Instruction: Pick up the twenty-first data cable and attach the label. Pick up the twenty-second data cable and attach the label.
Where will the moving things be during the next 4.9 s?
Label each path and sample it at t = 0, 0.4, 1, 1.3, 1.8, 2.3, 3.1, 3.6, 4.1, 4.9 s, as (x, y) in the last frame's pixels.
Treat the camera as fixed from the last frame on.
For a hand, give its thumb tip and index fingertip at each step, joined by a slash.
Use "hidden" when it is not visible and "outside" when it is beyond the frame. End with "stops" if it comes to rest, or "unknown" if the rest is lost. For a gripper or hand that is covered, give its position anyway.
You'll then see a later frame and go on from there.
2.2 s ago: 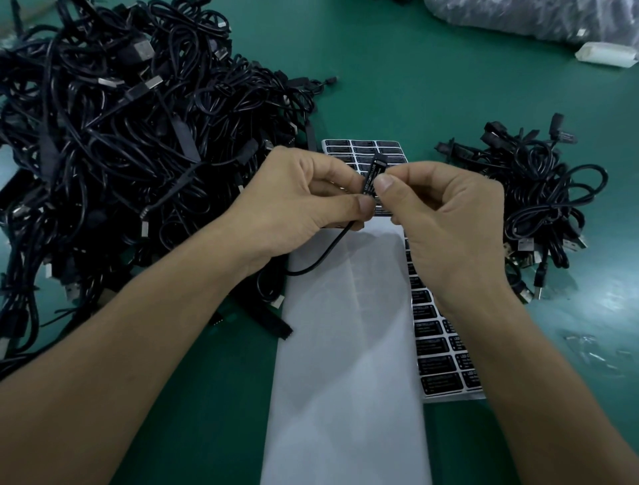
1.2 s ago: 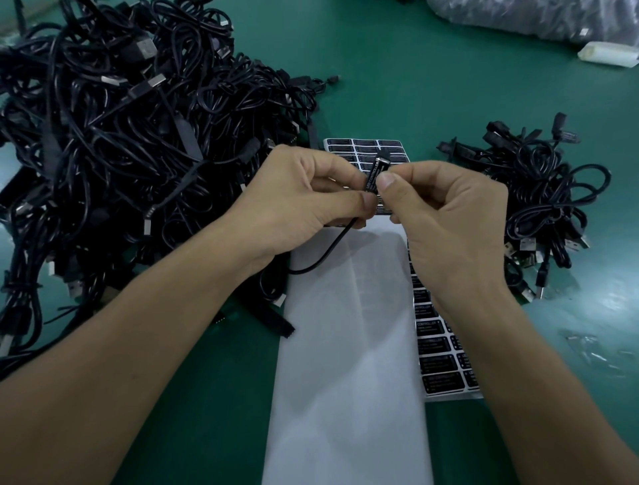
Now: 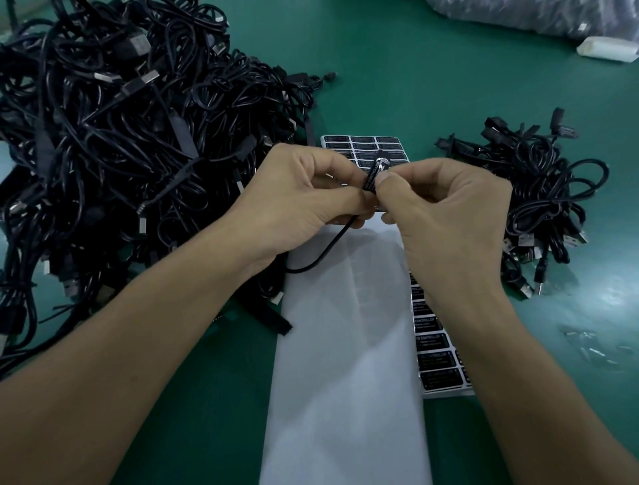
black data cable: (313, 263) (314, 262) (313, 263) (312, 263) (313, 263) (335, 205) (330, 200) hidden hidden hidden
small black label: (375, 173) (375, 171) (373, 172) (377, 169) (383, 167) (373, 156) hidden hidden hidden hidden
left hand: (368, 205)/(368, 200) (368, 203)/(369, 199) (366, 204)/(367, 199) (363, 207)/(371, 200) (364, 206)/(370, 198) (377, 164)/(382, 172) (245, 50)/(318, 78) (259, 73)/(284, 105) (258, 74)/(280, 105) (266, 73)/(288, 107)
right hand: (379, 173)/(373, 178) (380, 169)/(374, 175) (379, 171)/(372, 177) (371, 166)/(378, 175) (370, 167)/(391, 153) (407, 142)/(371, 161) (326, 214)/(326, 225) unknown

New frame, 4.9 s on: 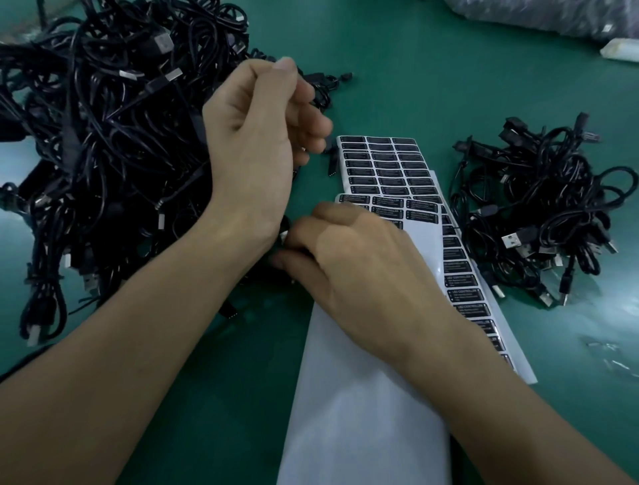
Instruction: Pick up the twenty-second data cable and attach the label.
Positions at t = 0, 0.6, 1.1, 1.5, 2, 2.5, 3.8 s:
black data cable: (280, 245) (402, 146) (387, 164) (365, 139) (410, 173) (397, 185) (366, 205)
small black label: (384, 222) (384, 222) (384, 222) (384, 222) hidden hidden (390, 208)
white backing sheet with a few black labels: (367, 360) (367, 360) (367, 360) (367, 360) (367, 360) (367, 360) (395, 326)
left hand: (286, 72)/(309, 107) (382, 105)/(369, 115) (378, 145)/(362, 156) (282, 156)/(316, 120) (407, 164)/(344, 214) (416, 180)/(378, 192) (383, 177)/(374, 185)
right hand: (262, 246)/(283, 244) (412, 144)/(419, 154) (551, 122)/(552, 137) (469, 151)/(486, 145) (414, 176)/(433, 165) (416, 184)/(430, 152) (413, 202)/(429, 145)

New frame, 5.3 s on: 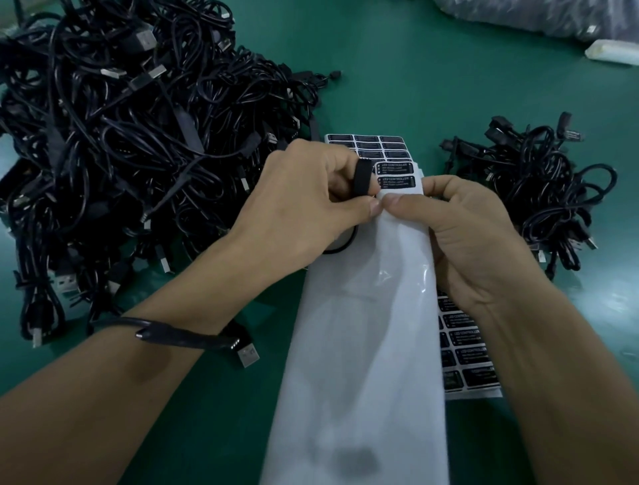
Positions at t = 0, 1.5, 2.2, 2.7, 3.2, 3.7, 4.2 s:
small black label: hidden (373, 189) (377, 206) (375, 198) (414, 155) (418, 127) (430, 142)
white backing sheet with a few black labels: (365, 320) (376, 319) (390, 336) stops
left hand: (376, 205)/(373, 201) (362, 196)/(370, 190) (359, 196)/(368, 187) (357, 193)/(366, 184) (385, 194)/(387, 180) (394, 230)/(365, 204) (368, 206)/(370, 216)
right hand: (378, 198)/(396, 187) (384, 200)/(412, 182) (385, 208)/(417, 157) (366, 204)/(377, 200) (411, 170)/(417, 160) (379, 179)/(423, 134) (422, 153)/(435, 153)

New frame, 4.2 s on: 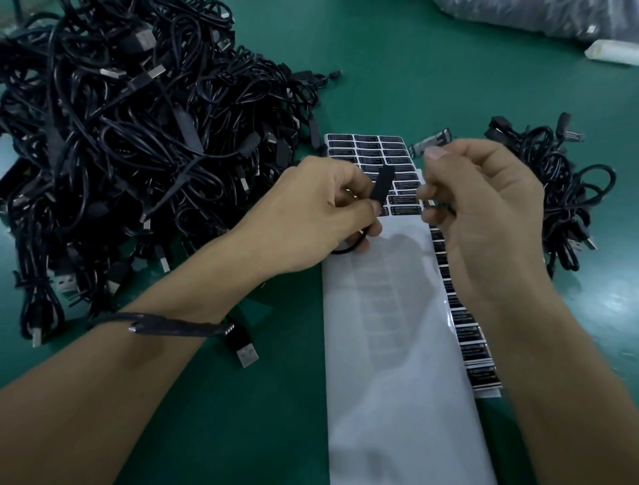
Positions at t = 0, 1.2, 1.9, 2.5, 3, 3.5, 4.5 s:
small black label: (430, 143) (393, 191) stops
left hand: (368, 207)/(370, 217) (380, 225)/(376, 220) stops
right hand: (422, 154)/(436, 154) (403, 194)/(395, 202) (397, 193)/(393, 203) (397, 188)/(394, 200) stops

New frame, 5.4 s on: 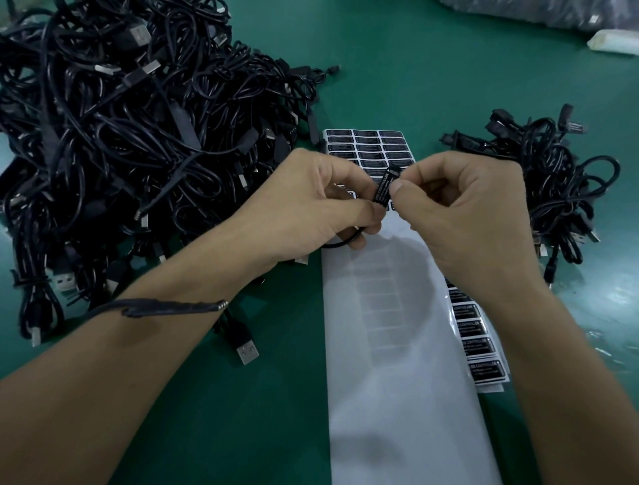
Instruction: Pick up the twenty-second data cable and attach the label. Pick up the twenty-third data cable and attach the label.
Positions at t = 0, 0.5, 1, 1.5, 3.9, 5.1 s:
right hand: (390, 180)/(392, 195) (391, 182)/(393, 198) (391, 181)/(399, 195) (380, 177)/(399, 169) unknown

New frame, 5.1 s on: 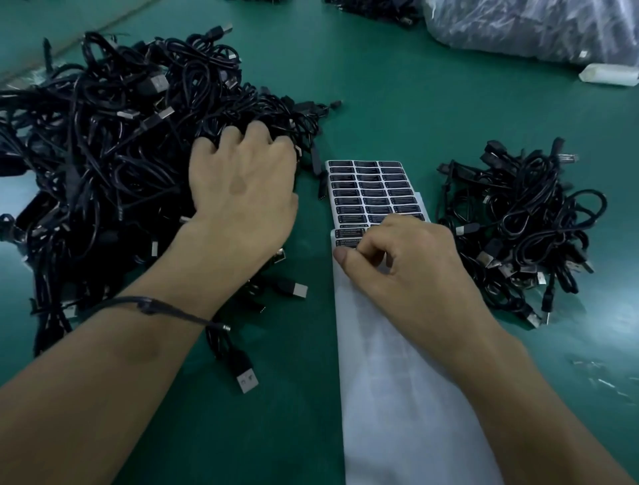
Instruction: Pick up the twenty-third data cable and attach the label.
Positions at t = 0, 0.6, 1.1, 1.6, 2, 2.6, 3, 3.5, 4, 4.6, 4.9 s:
black data cable: hidden hidden (317, 124) (314, 147) (381, 195) (343, 203) (373, 210) (349, 173) (355, 192) (363, 190) (364, 183)
left hand: (289, 184)/(277, 150) (277, 145)/(261, 161) (327, 170)/(315, 161) (314, 170)/(301, 179) (373, 236)/(361, 240) (357, 208)/(342, 170) (369, 219)/(352, 205) (317, 133)/(308, 143) (351, 162)/(333, 179) (344, 202)/(339, 195) (278, 180)/(310, 180)
right hand: (338, 246)/(365, 277) (340, 240)/(364, 273) (339, 242)/(362, 272) (336, 244)/(360, 276) (371, 237)/(379, 179) (373, 216)/(349, 202) (411, 198)/(396, 190) (393, 200)/(383, 205) (378, 198)/(372, 198) (447, 170)/(427, 189) (478, 157)/(454, 168)

